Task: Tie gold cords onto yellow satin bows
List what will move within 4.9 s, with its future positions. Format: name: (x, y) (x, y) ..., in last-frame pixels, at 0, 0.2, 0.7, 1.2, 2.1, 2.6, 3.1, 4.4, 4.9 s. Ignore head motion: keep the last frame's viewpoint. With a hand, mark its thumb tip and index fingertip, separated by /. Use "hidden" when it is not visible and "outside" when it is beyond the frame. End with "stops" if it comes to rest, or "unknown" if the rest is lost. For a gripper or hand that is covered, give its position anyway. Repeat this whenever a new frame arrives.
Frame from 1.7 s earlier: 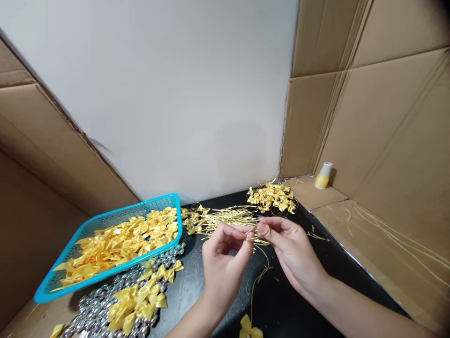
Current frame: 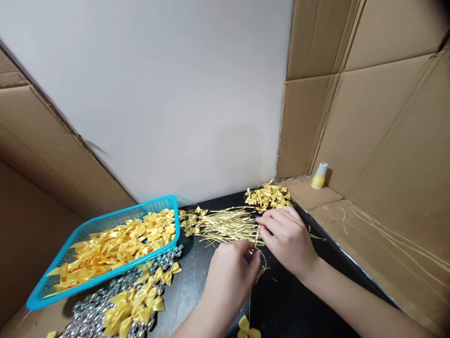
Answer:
gold cord: (257, 236) (253, 235) (249, 229) (249, 229) (247, 232) (246, 233) (248, 231) (249, 239) (250, 242)
left hand: (255, 252)/(259, 264) (248, 243)/(253, 251) (240, 235)/(244, 227) (243, 229)/(240, 222) (235, 235)/(237, 231) (237, 238)/(241, 239) (238, 237)/(242, 240) (248, 232)/(250, 239) (251, 235)/(254, 238)
right hand: (264, 220)/(255, 225) (263, 222)/(254, 226) (255, 229)/(258, 226) (255, 230)/(258, 226) (258, 230)/(259, 223) (250, 235)/(250, 230) (252, 233)/(252, 228) (255, 230)/(252, 228) (253, 237)/(253, 229)

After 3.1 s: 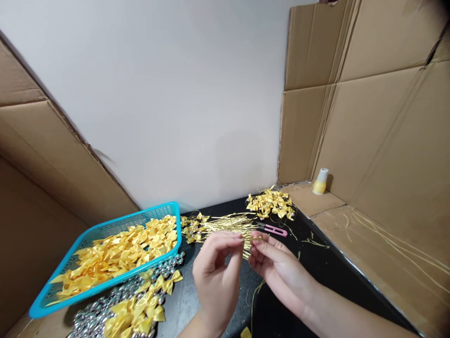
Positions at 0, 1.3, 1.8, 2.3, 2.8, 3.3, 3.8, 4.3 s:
gold cord: (250, 238) (251, 246) (252, 249) (258, 246) (257, 245) (259, 243) (256, 242) (259, 248)
left hand: (239, 243)/(243, 246) (249, 239)/(251, 246) (253, 242)/(255, 244) (251, 242)/(255, 244) (250, 240)/(253, 248) (251, 239)/(254, 245) (249, 238)/(253, 245) (250, 242)/(252, 244)

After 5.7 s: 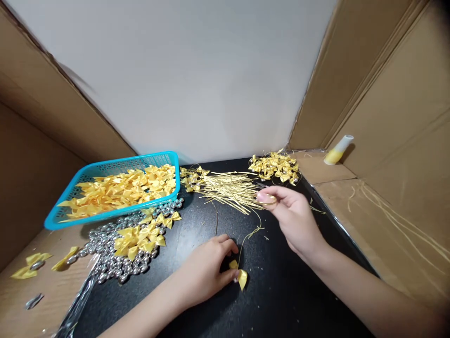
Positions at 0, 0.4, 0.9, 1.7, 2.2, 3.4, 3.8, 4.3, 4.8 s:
gold cord: (269, 200) (254, 292) (258, 275) (263, 258) (264, 261) (261, 255) (258, 258) (253, 248) (255, 252)
yellow satin bow with bell: (238, 275) (245, 281) (249, 260) (253, 239) (256, 240) (252, 244) (253, 244) (251, 245) (252, 249)
left hand: (239, 273)/(239, 261) (241, 278)/(239, 278) (248, 256)/(247, 261) (252, 238)/(253, 246) (256, 242)/(254, 248) (258, 245)/(257, 249) (257, 247)/(251, 242) (254, 249)/(249, 251) (256, 251)/(250, 254)
right hand: (255, 195)/(254, 198) (253, 274)/(251, 283) (254, 260)/(251, 264) (262, 242)/(259, 245) (265, 243)/(261, 247) (261, 245)/(255, 247) (261, 246)/(268, 254) (260, 249)/(251, 239) (258, 246)/(259, 257)

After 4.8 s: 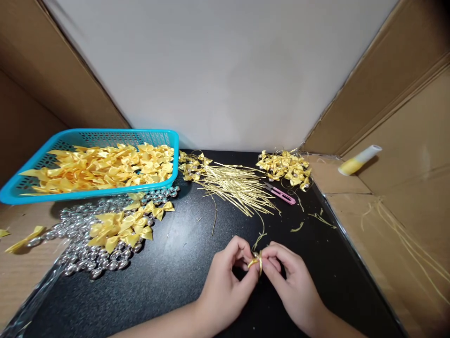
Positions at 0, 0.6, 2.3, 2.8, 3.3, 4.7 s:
gold cord: (257, 264) (247, 257) (249, 255) (245, 247) (244, 244) (249, 250)
yellow satin bow with bell: (256, 261) (247, 243) (253, 250) (249, 245) (249, 245) (252, 251)
thin yellow thread: (263, 228) (280, 267) hidden (269, 276) hidden (267, 270)
left hand: (258, 263)/(251, 266) (252, 240)/(236, 242) (256, 250)/(257, 256) (252, 247)/(254, 236) (254, 247)/(254, 231) (256, 253)/(259, 238)
right hand: (261, 257)/(260, 270) (305, 293)/(305, 297) unknown

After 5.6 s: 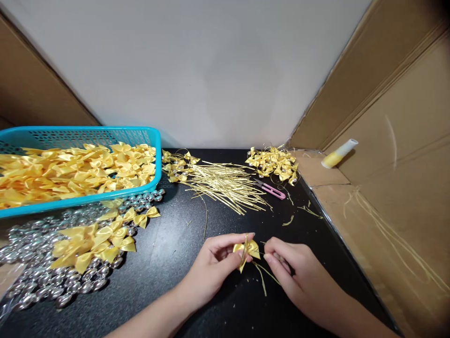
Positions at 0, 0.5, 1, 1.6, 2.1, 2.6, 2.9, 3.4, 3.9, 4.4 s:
gold cord: (245, 250) (245, 250) (245, 251) (246, 251) (242, 257) (244, 257) (244, 256) (246, 257) (238, 262) (239, 263)
left hand: (252, 253)/(253, 236) (252, 254)/(254, 238) (251, 254)/(255, 238) (252, 254)/(255, 240) (252, 253)/(252, 253) (253, 254)/(252, 254) (252, 254)/(251, 253) (254, 254)/(253, 255) (252, 252)/(252, 242) (254, 254)/(245, 256)
right hand: (267, 253)/(270, 270) (263, 253)/(262, 267) (263, 250)/(259, 260) (263, 252)/(260, 264) (264, 254)/(261, 266) (263, 254)/(260, 266) (264, 254)/(260, 266) (262, 254)/(260, 266) stops

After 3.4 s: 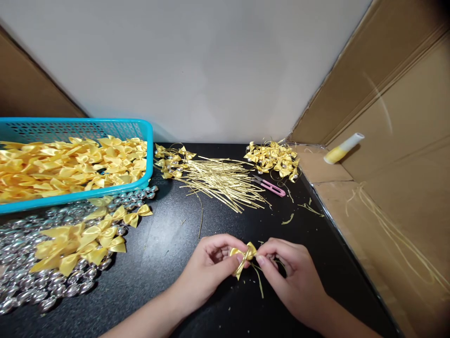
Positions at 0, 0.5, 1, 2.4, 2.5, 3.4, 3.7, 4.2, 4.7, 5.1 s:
gold cord: (242, 260) (234, 264) (235, 266) (242, 271) (242, 271) (241, 272) (241, 271) (245, 273) (251, 276) (250, 272)
thin yellow thread: (262, 269) (264, 273) (265, 273) hidden hidden (269, 278) (270, 279) (275, 280) hidden hidden
left hand: (251, 256)/(250, 257) (249, 255)/(249, 243) (250, 257)/(241, 258) (251, 258)/(250, 259) (250, 258)/(249, 259) (250, 257)/(248, 259) (251, 257)/(247, 260) (250, 255)/(246, 252) (246, 258)/(241, 262) (244, 259)/(241, 265)
right hand: (260, 255)/(257, 268) (253, 252)/(256, 263) (257, 252)/(256, 265) (248, 253)/(250, 264) (248, 253)/(250, 264) (248, 251)/(250, 261) (248, 252)/(248, 260) (261, 264)/(258, 268) (251, 258)/(252, 269) (253, 259)/(252, 272)

